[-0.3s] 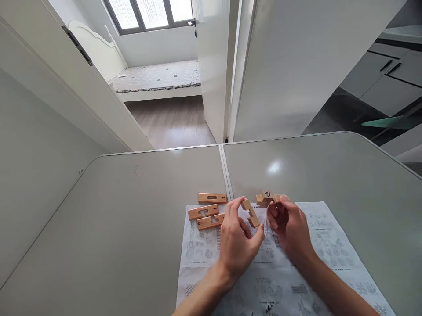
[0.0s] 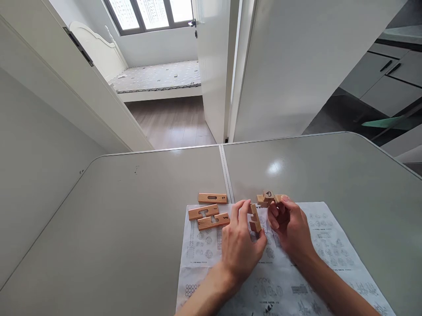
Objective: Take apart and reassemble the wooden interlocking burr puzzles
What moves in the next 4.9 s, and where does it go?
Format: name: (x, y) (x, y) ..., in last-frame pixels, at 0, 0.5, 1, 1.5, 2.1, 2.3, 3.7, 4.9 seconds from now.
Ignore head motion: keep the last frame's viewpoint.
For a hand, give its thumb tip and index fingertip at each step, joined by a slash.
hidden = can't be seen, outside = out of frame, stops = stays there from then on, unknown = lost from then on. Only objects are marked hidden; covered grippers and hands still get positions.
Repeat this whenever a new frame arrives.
pale wooden bar with wide notch: (255, 219) (253, 223) (237, 212) stops
pale notched wooden bar with heart mark: (268, 196) (267, 197) (267, 196) (261, 208) (266, 229) (273, 237) (281, 245) (282, 243)
pale notched wooden bar: (272, 201) (271, 201) (271, 200) (268, 208) (265, 224) (270, 232) (277, 237) (278, 238)
left hand: (256, 232)/(252, 201) (255, 230)/(252, 202) (241, 225)/(257, 212) (260, 227)/(250, 214) (260, 220)/(255, 229) (266, 229)/(260, 239) (269, 240)/(271, 250) (271, 243)/(269, 252)
right hand: (280, 196)/(281, 213) (279, 196)/(280, 213) (280, 196)/(280, 214) (273, 204)/(279, 222) (264, 209)/(270, 227) (265, 212)/(272, 231) (264, 218)/(279, 231) (265, 219)/(282, 233)

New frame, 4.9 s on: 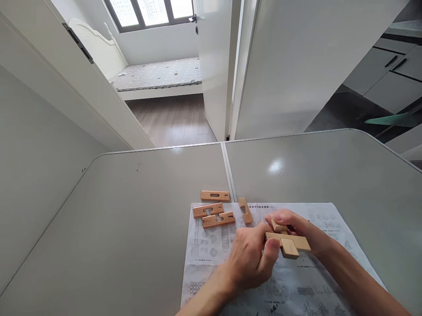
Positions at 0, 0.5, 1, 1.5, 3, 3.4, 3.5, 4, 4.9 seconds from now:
pale notched wooden bar with heart mark: (288, 241) (290, 241) (288, 238) (287, 239) (289, 236) (287, 234) (286, 233) (260, 234) hidden
pale notched wooden bar: (284, 235) (286, 234) (281, 236) (280, 237) (276, 217) (276, 214) (276, 214) (283, 214) (260, 205)
left hand: (277, 240)/(274, 250) (281, 242)/(267, 256) (274, 227)/(258, 250) (274, 230)/(258, 252) (273, 238)/(279, 227) (267, 233)/(276, 225) (264, 232)/(274, 228) (251, 218)/(260, 226) (247, 216)/(241, 190)
right hand: (270, 216)/(287, 230) (273, 219)/(290, 232) (275, 220)/(286, 227) (274, 220)/(285, 228) (271, 202)/(279, 221) (271, 202)/(277, 218) (271, 200)/(278, 216) (275, 196)/(284, 214) (254, 209)/(264, 211)

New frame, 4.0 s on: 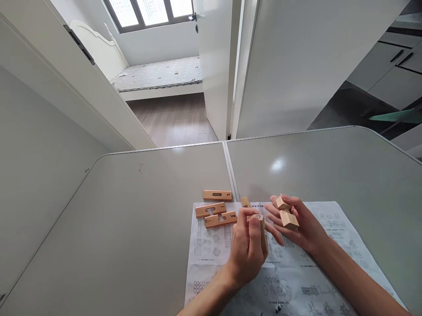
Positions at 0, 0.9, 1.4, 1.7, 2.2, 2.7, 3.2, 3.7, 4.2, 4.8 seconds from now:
pale notched wooden bar with heart mark: (262, 233) hidden hidden (239, 210) (239, 209) (239, 212) stops
pale notched wooden bar: (286, 213) (263, 204) (259, 203) (258, 203) (260, 201) (257, 202) stops
left hand: (254, 217)/(263, 225) (249, 215)/(244, 189) (245, 215)/(242, 192) (243, 218)/(247, 193) (247, 220)/(254, 196) (251, 220)/(258, 200) (275, 245)/(288, 261) (276, 252)/(288, 268) stops
right hand: (278, 195)/(287, 213) (257, 208)/(267, 210) (255, 208)/(261, 199) (255, 208)/(260, 200) (257, 206)/(260, 195) (259, 204)/(258, 192) (266, 204)/(264, 206) (264, 211)/(265, 217) stops

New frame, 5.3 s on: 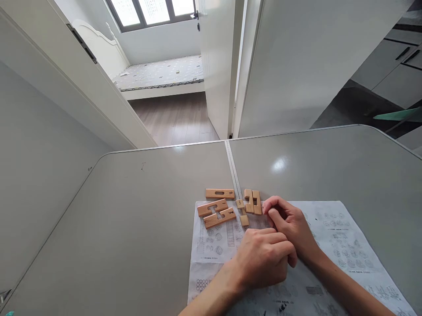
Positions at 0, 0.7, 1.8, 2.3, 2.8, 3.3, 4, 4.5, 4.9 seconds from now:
left hand: (279, 250)/(291, 266) (280, 250)/(291, 266) (279, 250)/(291, 266) (279, 250)/(291, 266) (279, 252)/(291, 266) (279, 251)/(292, 268) (280, 248)/(293, 266) (236, 202)/(247, 209) (218, 195)/(219, 191)

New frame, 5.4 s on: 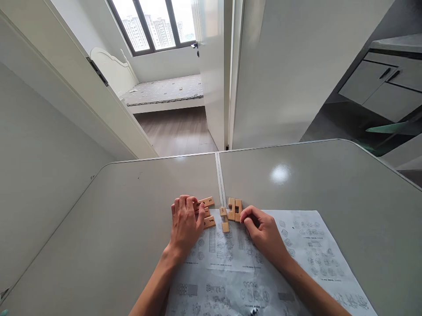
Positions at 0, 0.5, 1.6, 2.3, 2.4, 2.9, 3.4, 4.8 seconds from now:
brown wooden slat with closed slot: (203, 204) (201, 205) (203, 207) (204, 209) (205, 215) (202, 213) hidden (197, 194)
brown wooden slat with notched slot: (206, 212) (206, 212) (203, 215) (203, 215) hidden hidden hidden (166, 209)
left hand: (200, 205)/(198, 205) (199, 206)/(196, 205) (198, 203)/(197, 213) (198, 203)/(196, 214) (198, 203)/(196, 216) (192, 202)/(191, 220) unknown
right hand: (245, 219)/(243, 225) (245, 219)/(243, 225) (245, 219)/(243, 226) (245, 218)/(243, 225) (245, 218)/(243, 226) (245, 219)/(243, 226) (244, 224)/(241, 231) (199, 195)/(210, 202)

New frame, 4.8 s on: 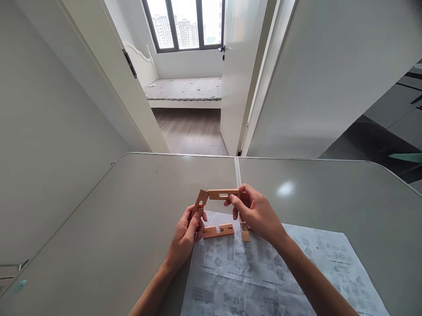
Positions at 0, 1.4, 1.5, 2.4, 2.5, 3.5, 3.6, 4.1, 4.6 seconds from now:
brown wooden slat with closed slot: (224, 194) (220, 215) (215, 218) (195, 206) (195, 206) (198, 205) (198, 205) (205, 206) (206, 206)
brown wooden slat with notched slot: (200, 204) (214, 209) (220, 210) stops
brown wooden slat with notched slot: (218, 231) (218, 231) (218, 231) (216, 232) (216, 234) (213, 217) stops
left hand: (200, 212)/(204, 209) (196, 220)/(206, 215) (202, 225)/(209, 219) (194, 209)/(197, 209) (194, 209)/(197, 208) (196, 216)/(198, 205) (196, 216)/(198, 204) (202, 219)/(205, 203) (202, 220)/(206, 201)
right hand: (229, 194)/(239, 203) (227, 213)/(235, 221) (224, 219)/(231, 226) (230, 230)/(230, 236) (230, 231)/(231, 239) (223, 224)/(231, 231) (223, 225)/(232, 231) (223, 224)/(233, 233) (223, 223)/(231, 236)

